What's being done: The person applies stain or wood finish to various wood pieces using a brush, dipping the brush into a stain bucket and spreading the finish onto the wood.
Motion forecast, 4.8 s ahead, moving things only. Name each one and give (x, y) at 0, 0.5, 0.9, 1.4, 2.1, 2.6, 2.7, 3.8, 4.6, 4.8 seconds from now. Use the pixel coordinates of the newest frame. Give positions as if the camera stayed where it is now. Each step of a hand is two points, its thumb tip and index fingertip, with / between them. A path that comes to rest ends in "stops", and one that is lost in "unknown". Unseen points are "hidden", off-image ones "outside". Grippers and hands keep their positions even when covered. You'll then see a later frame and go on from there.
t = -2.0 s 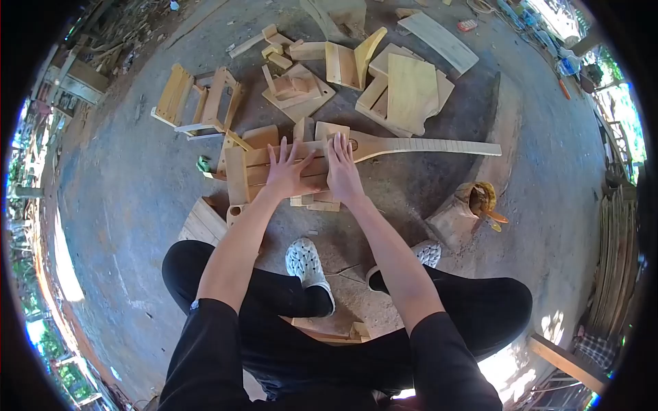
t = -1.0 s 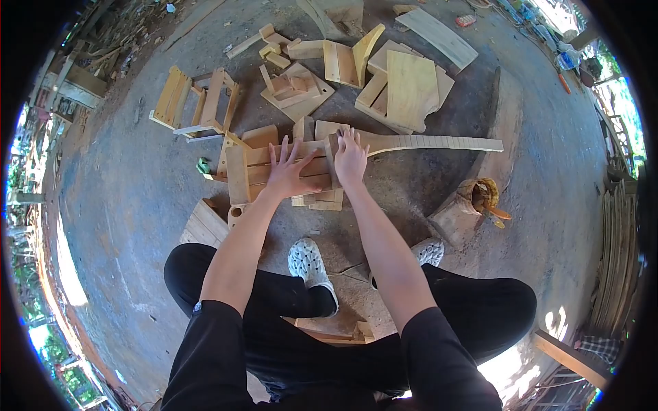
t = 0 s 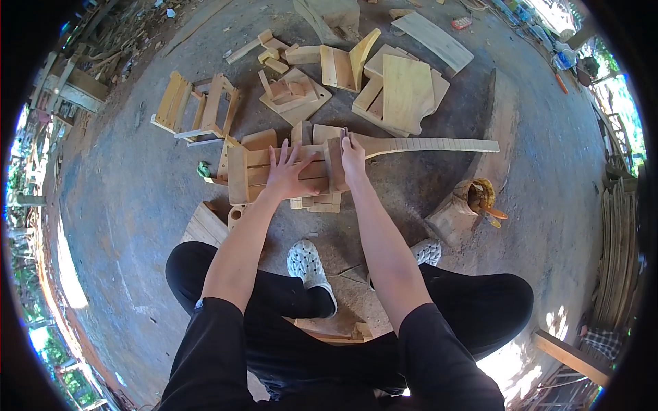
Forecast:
small folded sandpaper: (345, 135) (350, 174) (346, 145) (353, 161) (354, 160) (332, 133) (332, 133) (347, 180) (346, 165) (337, 140)
right hand: (344, 140)/(340, 139) (351, 174)/(347, 166) (344, 145)/(338, 143) (351, 161)/(352, 154) (352, 165)/(356, 154) (329, 141)/(330, 127) (330, 143)/(330, 129) (348, 183)/(354, 169) (347, 171)/(350, 156) (336, 146)/(339, 132)

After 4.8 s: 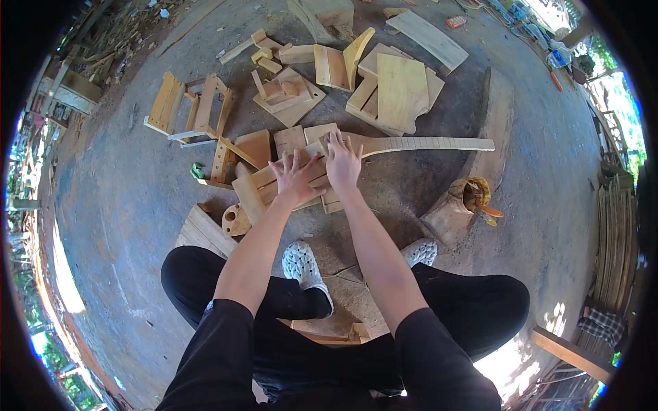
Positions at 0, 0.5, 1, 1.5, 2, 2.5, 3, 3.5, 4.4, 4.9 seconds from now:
small slatted wooden stool: (288, 179) (290, 179) (289, 179) hidden hidden hidden (292, 180) (290, 179) (295, 179) (307, 163)
small folded sandpaper: (331, 140) (345, 176) (333, 140) (344, 152) (351, 174) (335, 130) (354, 167) (344, 147) (353, 167) (368, 177)
right hand: (330, 146)/(333, 132) (347, 183)/(348, 167) (334, 145)/(333, 131) (346, 160)/(350, 147) (350, 177)/(352, 165) (334, 136)/(333, 131) (352, 168)/(353, 162) (345, 148)/(345, 145) (355, 169)/(354, 167) (366, 180)/(365, 178)

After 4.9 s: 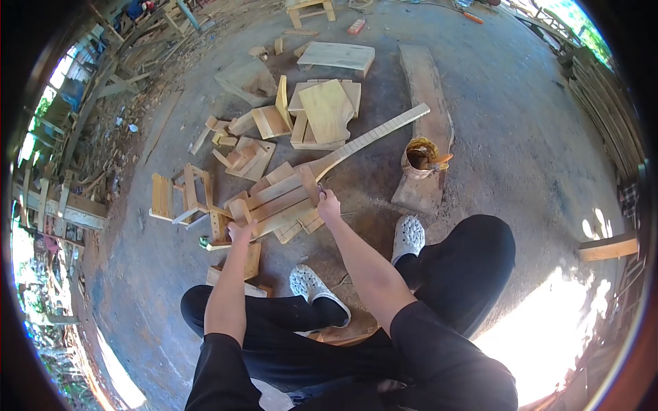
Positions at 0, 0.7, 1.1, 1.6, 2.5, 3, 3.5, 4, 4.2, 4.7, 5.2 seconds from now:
small slatted wooden stool: (276, 199) (343, 188) (391, 191) (396, 185) (389, 184) (385, 184) (388, 184) (385, 185) (384, 184) (381, 184) (387, 184)
small folded sandpaper: (322, 188) (391, 204) (421, 198) (412, 197) (408, 180) (410, 207) (409, 180) (407, 211) (408, 199) (409, 192) (405, 181)
left hand: (252, 222)/(228, 217) (326, 183)/(299, 136) (389, 159)/(350, 145) (392, 160)/(372, 132) (385, 162)/(369, 131) (379, 157)/(362, 132) (390, 162)/(372, 132) (372, 153)/(352, 133) (376, 157)/(358, 134) (369, 154)/(348, 135) (384, 158)/(363, 135)
right hand: (320, 191)/(321, 190) (391, 206)/(389, 209) (424, 200)/(421, 203) (412, 199)/(413, 196) (407, 181)/(413, 185) (411, 207)/(417, 211) (404, 179)/(411, 182) (412, 212)/(418, 213) (407, 198)/(414, 200) (408, 193)/(415, 196) (404, 184)/(411, 188)

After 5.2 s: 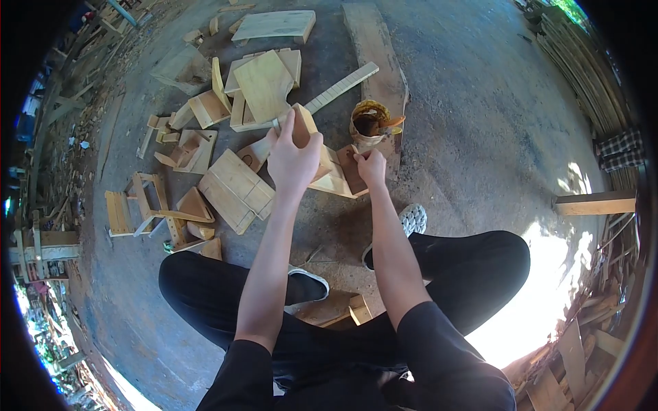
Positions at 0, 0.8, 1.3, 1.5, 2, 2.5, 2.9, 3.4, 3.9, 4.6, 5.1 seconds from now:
small folded sandpaper: (355, 150) (352, 163) (351, 179) (351, 181) (344, 165) (345, 154) (348, 170) (346, 167) (349, 169) (351, 178) (349, 178)
left hand: (317, 136)/(291, 113) (325, 140)/(297, 110) (314, 138)/(286, 114) (310, 136)/(282, 114) (314, 144)/(284, 118) (319, 144)/(290, 115) (324, 132)/(297, 108) (315, 138)/(289, 114) (313, 146)/(286, 119) (334, 130)/(310, 101) (316, 149)/(289, 122)
right hand: (354, 154)/(363, 157) (353, 165)/(359, 162) (351, 181)/(357, 180) (354, 184)/(359, 183) (345, 168)/(351, 166) (345, 157)/(349, 154) (352, 176)/(354, 175) (349, 170)/(351, 170) (353, 170)/(355, 168) (357, 186)/(358, 185) (355, 181)/(356, 181)

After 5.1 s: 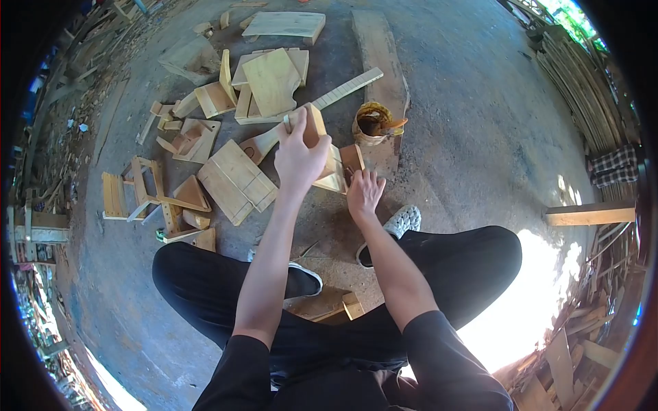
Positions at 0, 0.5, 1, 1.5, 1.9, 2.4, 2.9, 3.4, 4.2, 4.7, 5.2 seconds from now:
small slatted wooden stool: (329, 161) (313, 167) (218, 157) (216, 186) (208, 188) (211, 183) (208, 183) (209, 182) (212, 175) (215, 178) (208, 175)
small folded sandpaper: (351, 174) (353, 150) (309, 142) (263, 145) (243, 149) (243, 146) (243, 147) (228, 153) (209, 173) (195, 173) (207, 169)
left hand: (326, 139)/(301, 112) (317, 154)/(282, 135) (219, 187)/(189, 180) (203, 232)/(182, 211) (201, 226)/(179, 205) (201, 224)/(181, 202) (200, 223)/(181, 200) (200, 219)/(181, 197) (206, 215)/(180, 195) (205, 218)/(178, 199) (202, 216)/(173, 200)
right hand: (356, 177)/(357, 177) (356, 151)/(361, 152) (313, 144)/(318, 146) (275, 146)/(278, 141) (254, 150)/(257, 144) (252, 148)/(260, 141) (251, 146)/(254, 138) (236, 150)/(236, 144) (219, 173)/(220, 163) (208, 171)/(209, 167) (217, 170)/(215, 166)

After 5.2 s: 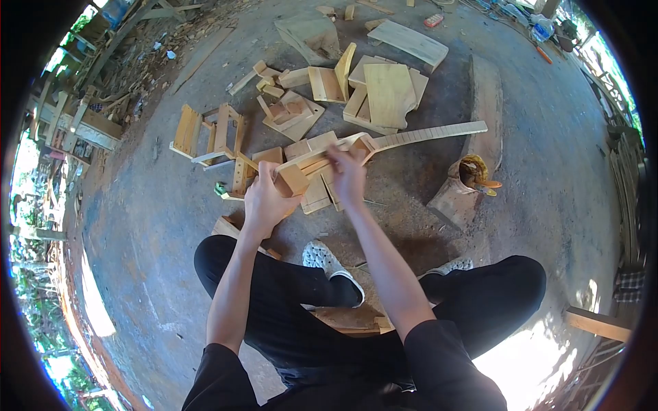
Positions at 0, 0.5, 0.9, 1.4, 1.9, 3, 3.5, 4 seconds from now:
small slatted wooden stool: (324, 160) (306, 171) (321, 151) (333, 136) (362, 124) (307, 161) (360, 168) (372, 179)
small folded sandpaper: (330, 155) (299, 215) (299, 215) (299, 215) (299, 215) (299, 215) hidden hidden
left hand: (300, 197)/(277, 169) (272, 164)/(246, 165) (270, 160)/(274, 161) (266, 153)/(279, 157) (315, 180)/(299, 154) (280, 173)/(256, 136) (342, 194)/(360, 170) (349, 192)/(324, 166)
right hand: (329, 158)/(328, 154) (375, 172)/(372, 178) (353, 152)/(336, 152) (356, 141)/(364, 128) (377, 142)/(406, 124) (334, 155)/(340, 151) (374, 161)/(369, 158) (381, 183)/(381, 194)

